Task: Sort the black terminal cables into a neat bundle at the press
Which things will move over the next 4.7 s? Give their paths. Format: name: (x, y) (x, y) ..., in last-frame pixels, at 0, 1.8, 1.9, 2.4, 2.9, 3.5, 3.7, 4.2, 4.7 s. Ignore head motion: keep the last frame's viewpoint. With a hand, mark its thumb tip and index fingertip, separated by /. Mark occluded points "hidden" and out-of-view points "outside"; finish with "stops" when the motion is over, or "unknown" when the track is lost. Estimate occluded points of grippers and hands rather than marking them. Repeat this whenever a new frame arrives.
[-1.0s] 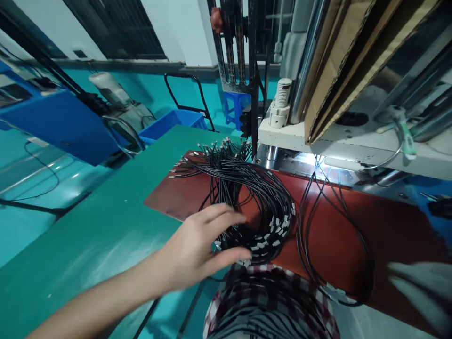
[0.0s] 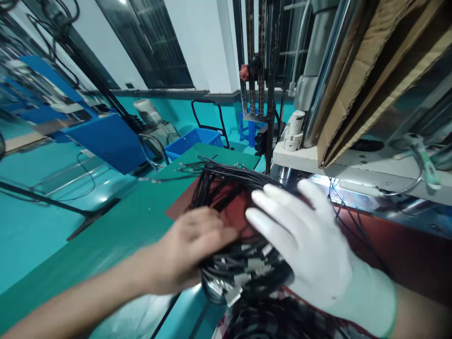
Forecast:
large bundle of black terminal cables: (237, 240) (205, 167) (206, 207) (226, 244) (235, 257) (240, 255) (241, 251) (244, 258) (250, 266)
left hand: (224, 252)/(245, 240) (164, 174)/(166, 159) (151, 181)/(162, 169) (188, 249)/(199, 244) (173, 249)/(177, 227) (210, 213)/(195, 195) (200, 215)/(194, 195) (167, 246)/(157, 245) (176, 269)/(204, 256)

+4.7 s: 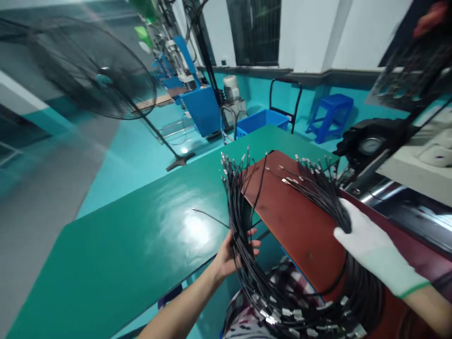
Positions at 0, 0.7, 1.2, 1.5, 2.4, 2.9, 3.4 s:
large bundle of black terminal cables: (297, 268) (288, 250) (287, 245) (289, 247) (285, 211) stops
left hand: (233, 229)/(255, 232) (273, 196)/(264, 201) (281, 178)/(270, 179) (291, 191)/(278, 180) outside outside outside

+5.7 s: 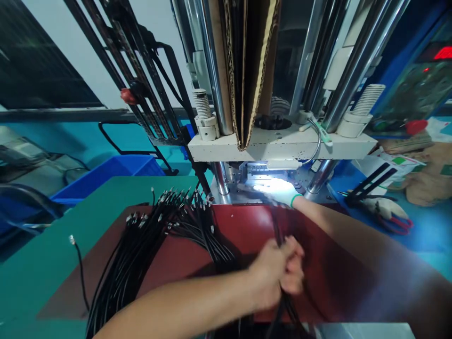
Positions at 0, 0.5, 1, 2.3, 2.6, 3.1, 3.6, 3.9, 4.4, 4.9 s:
small bunch of black terminal cables: (286, 282) (241, 303) (233, 293) hidden hidden hidden hidden hidden hidden hidden
left hand: (291, 240)/(299, 253) (253, 257)/(256, 270) (244, 258)/(252, 259) unknown

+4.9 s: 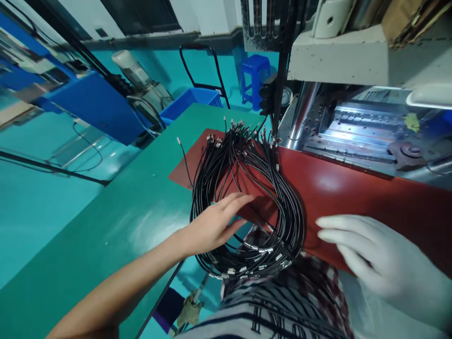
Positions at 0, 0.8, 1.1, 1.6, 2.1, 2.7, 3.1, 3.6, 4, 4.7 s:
large bundle of black terminal cables: (247, 207) (246, 204) (255, 226) (268, 224) (264, 222) (270, 224) (268, 211) (266, 221) (265, 216) (267, 191)
left hand: (245, 218)/(257, 198) (224, 250)/(238, 239) (213, 256)/(241, 235) (203, 186)/(196, 174) (218, 181)/(214, 160) (244, 175)/(239, 163) (262, 152)/(264, 155) (219, 209)/(215, 211) (235, 190)/(243, 201) (198, 175)/(208, 178)
right hand: (347, 249)/(322, 234) (261, 250)/(251, 244) (299, 252)/(270, 230) (332, 205)/(340, 178) (297, 184)/(291, 153) (294, 187)/(298, 157) (290, 180)/(292, 157) unknown

